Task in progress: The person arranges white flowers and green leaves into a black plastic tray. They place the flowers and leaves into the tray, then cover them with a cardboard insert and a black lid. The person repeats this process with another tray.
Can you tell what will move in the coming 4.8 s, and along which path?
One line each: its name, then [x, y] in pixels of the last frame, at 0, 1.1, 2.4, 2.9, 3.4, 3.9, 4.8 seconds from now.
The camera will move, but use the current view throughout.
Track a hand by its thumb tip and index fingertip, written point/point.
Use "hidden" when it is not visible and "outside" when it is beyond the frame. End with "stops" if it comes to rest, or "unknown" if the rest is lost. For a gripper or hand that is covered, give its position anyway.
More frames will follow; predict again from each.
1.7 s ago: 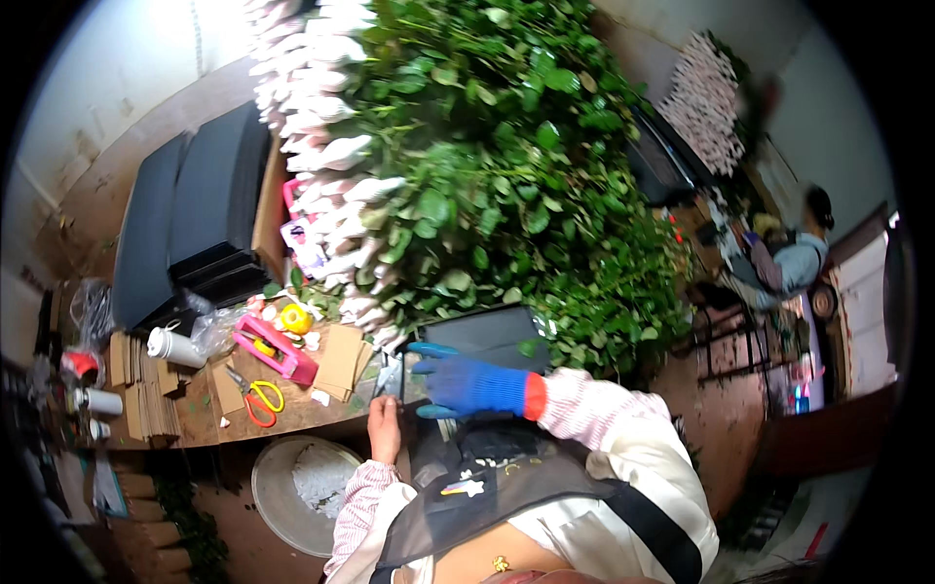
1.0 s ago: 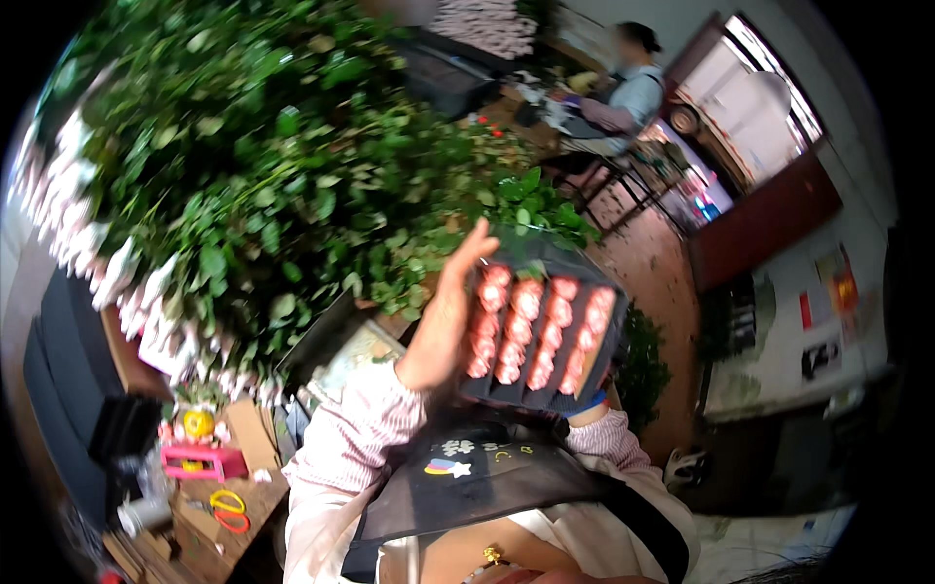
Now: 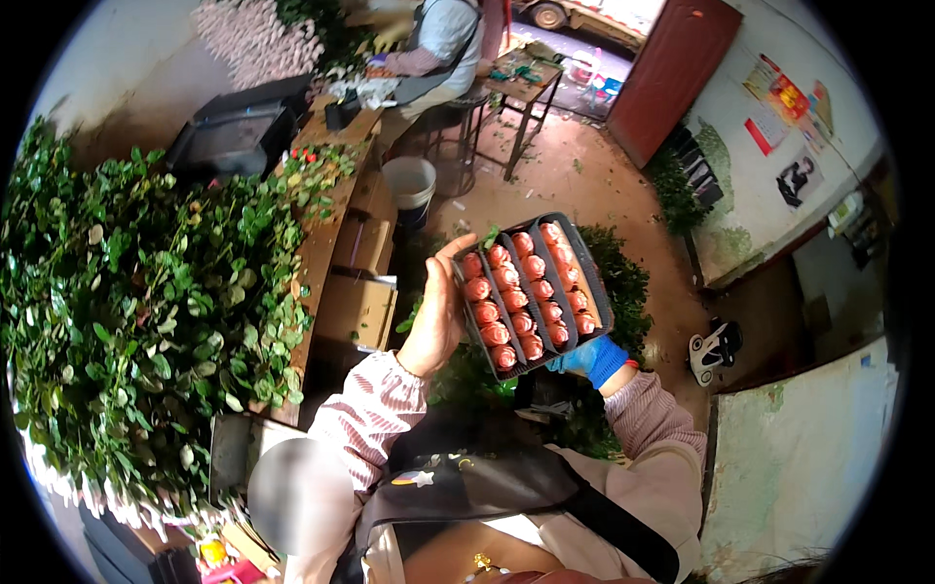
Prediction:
rose bouquet in black wrap: [529, 296] [465, 327] hidden hidden hidden hidden hidden
left hand: [424, 257]/[477, 236] [452, 498]/[428, 489] [382, 465]/[388, 468] outside outside outside unknown
right hand: [557, 273]/[535, 269] [487, 338]/[490, 337] [371, 437]/[357, 436] [271, 479]/[252, 468] [276, 469]/[262, 461] stops

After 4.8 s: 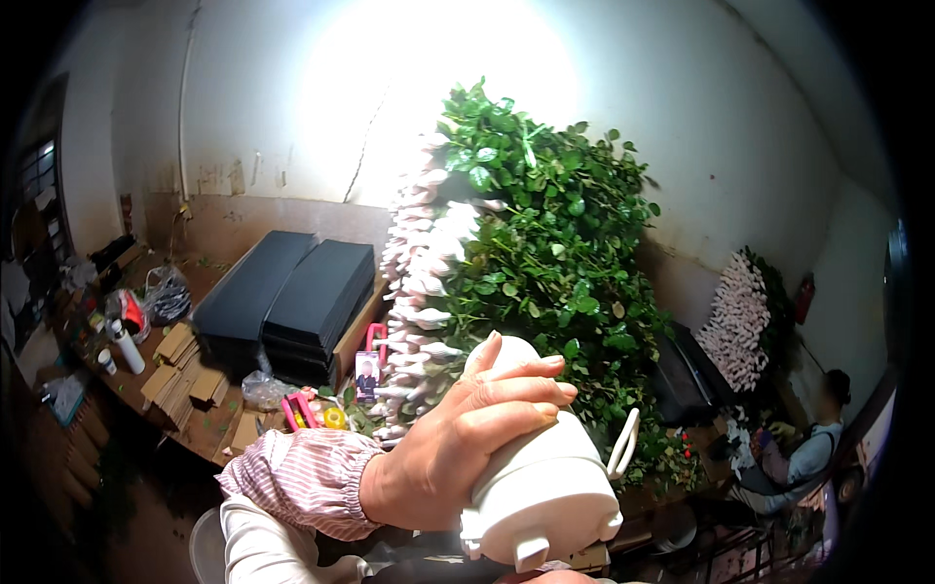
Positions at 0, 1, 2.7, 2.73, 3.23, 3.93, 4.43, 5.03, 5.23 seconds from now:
white lidded tumbler: [533, 460] [616, 424] [222, 381] [219, 380] [221, 365] [223, 366] [247, 369] stops
left hand: [532, 478]/[553, 409] [607, 467]/[634, 445] [243, 405]/[220, 389] [236, 403]/[211, 388] [233, 375]/[214, 367] [227, 379]/[199, 369] [254, 342]/[259, 323] [333, 343]/[330, 334] [551, 466]/[543, 442]
right hand: [466, 518]/[471, 508] [471, 499]/[474, 490] [475, 518]/[469, 506] [475, 518]/[470, 506] [478, 519]/[475, 508] [481, 527]/[478, 518] [472, 523]/[472, 510] [450, 521]/[452, 507] [456, 524]/[457, 511]

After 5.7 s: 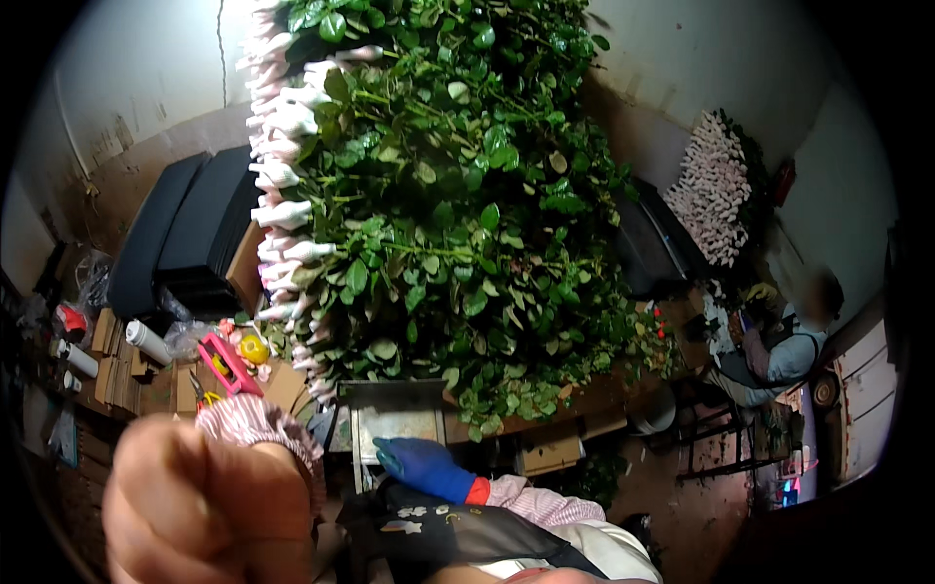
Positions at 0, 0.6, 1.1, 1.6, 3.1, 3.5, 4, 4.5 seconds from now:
black corrugated wrapping sheet: [149, 234] [149, 234] [147, 239] [156, 242] [394, 448] [389, 444] [405, 448] [402, 449]
right hand: [384, 460]/[378, 440] [392, 459]/[387, 441] [399, 456]/[396, 441] [318, 437]/[330, 365] [439, 388]/[424, 370] [438, 403]/[419, 385] [420, 396]/[408, 378] [409, 401]/[406, 375]

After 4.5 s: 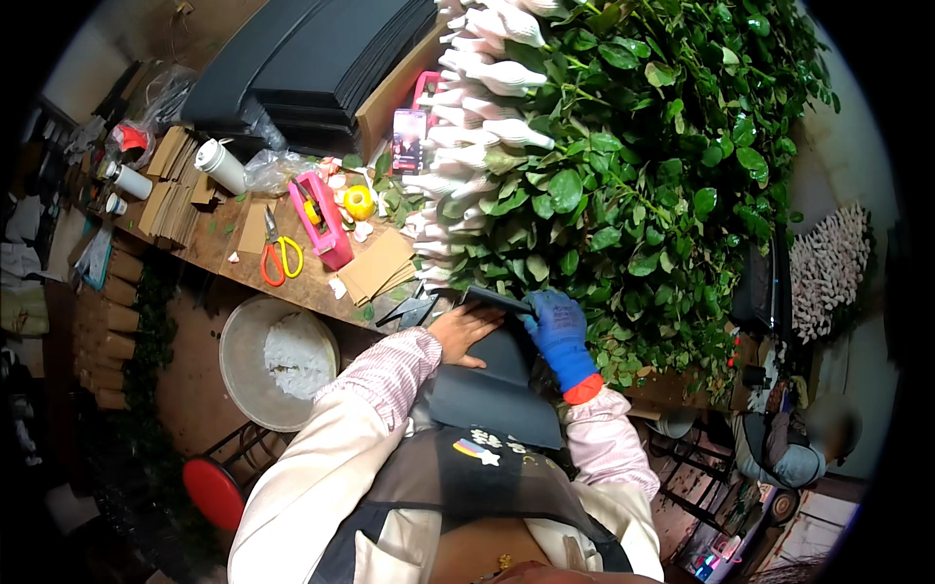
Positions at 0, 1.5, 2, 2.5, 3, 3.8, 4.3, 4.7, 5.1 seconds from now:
black corrugated wrapping sheet: [497, 368] [526, 331] [552, 347] stops
long-stem rose with white net sleeve: hidden hidden hidden [623, 204] [551, 334] [669, 180] [629, 187] stops
long-stem rose with white net sleeve: hidden hidden hidden hidden hidden [729, 51] [729, 51] [703, 33] [756, 42]
left hand: [484, 363]/[500, 316] [482, 350]/[495, 332] [458, 340]/[465, 335] [454, 351]/[470, 344] [459, 347]/[465, 341] [454, 353]/[467, 340] stops
right hand: [523, 320]/[531, 291] [499, 348]/[498, 353] [480, 341]/[489, 345] [645, 218]/[661, 193] [600, 358]/[597, 338] [692, 225]/[703, 197] [718, 182]/[717, 166] [722, 69]/[733, 59] [764, 98]/[771, 84]

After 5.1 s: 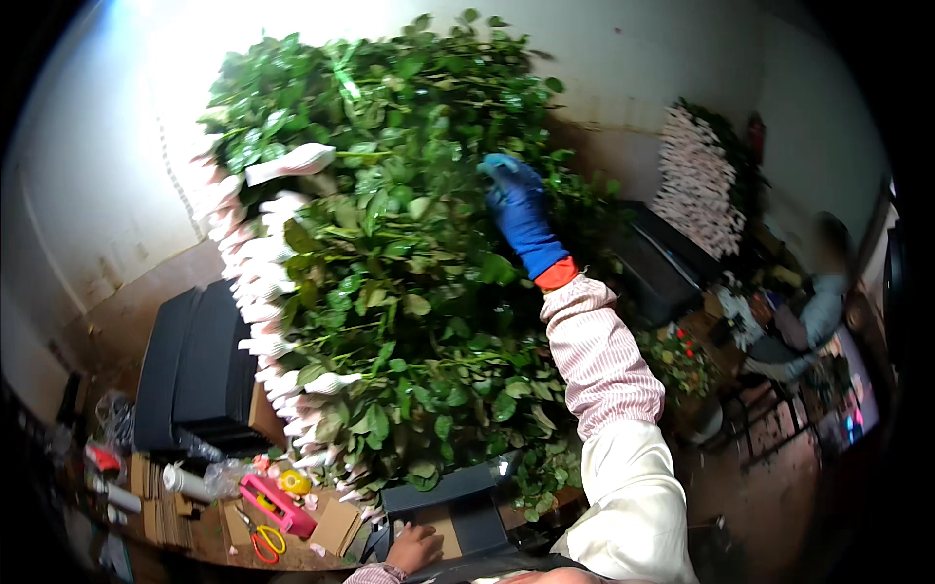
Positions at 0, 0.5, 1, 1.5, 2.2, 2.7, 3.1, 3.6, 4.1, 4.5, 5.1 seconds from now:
long-stem rose with white net sleeve: [431, 158] [485, 295] [429, 370] stops
long-stem rose with white net sleeve: hidden [423, 230] [417, 237] [401, 164] [532, 506] [527, 518] [527, 518] hidden hidden hidden hidden
long-stem rose with white net sleeve: hidden hidden hidden hidden hidden [434, 228] [408, 199] [520, 507] [526, 515] stops
long-stem rose with white net sleeve: hidden hidden hidden hidden hidden hidden hidden hidden [447, 241] [456, 226] [517, 194]
left hand: [440, 553]/[442, 539] [436, 552]/[438, 540] [437, 555]/[438, 541] [442, 549]/[444, 535] [442, 558]/[431, 517] [439, 558]/[445, 540] [446, 552]/[447, 540] [449, 553]/[432, 516] [442, 553]/[439, 538] stops
right hand: [487, 185]/[479, 167] [525, 296]/[513, 279] [476, 247]/[478, 243] [514, 192]/[502, 171] [585, 486]/[576, 486] [470, 273]/[460, 239] [472, 210]/[455, 189] [545, 498]/[545, 490] [548, 261]/[546, 246] [564, 223]/[559, 214] [669, 188]/[662, 167]

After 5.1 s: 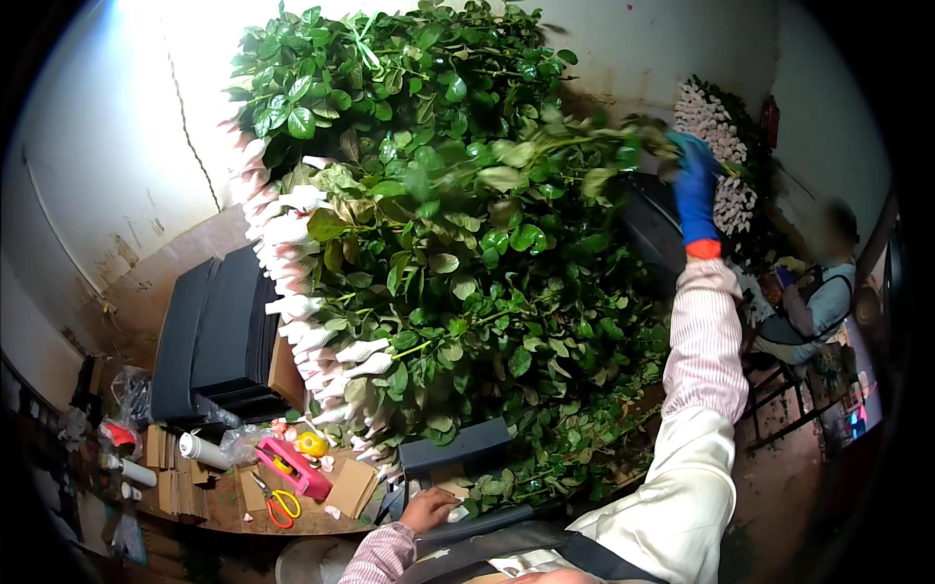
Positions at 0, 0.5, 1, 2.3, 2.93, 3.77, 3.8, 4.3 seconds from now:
long-stem rose with white net sleeve: [533, 153] [559, 427] [559, 446] [552, 471] [552, 471] hidden hidden hidden
long-stem rose with white net sleeve: hidden hidden [451, 231] [464, 215] [516, 253] [545, 443] [545, 446] [544, 466]
left hand: [451, 506]/[455, 500] [452, 505]/[443, 478] [457, 505]/[454, 478] [456, 501]/[455, 484] [453, 490]/[449, 482] [451, 492]/[433, 470] [450, 491]/[430, 468] [451, 488]/[434, 478]
right hand: [679, 154]/[672, 134] [679, 360]/[673, 350] [655, 387]/[648, 385] [538, 226]/[528, 211] [628, 250]/[620, 230] [602, 421]/[596, 420] [600, 424]/[594, 422] [515, 287]/[497, 268]

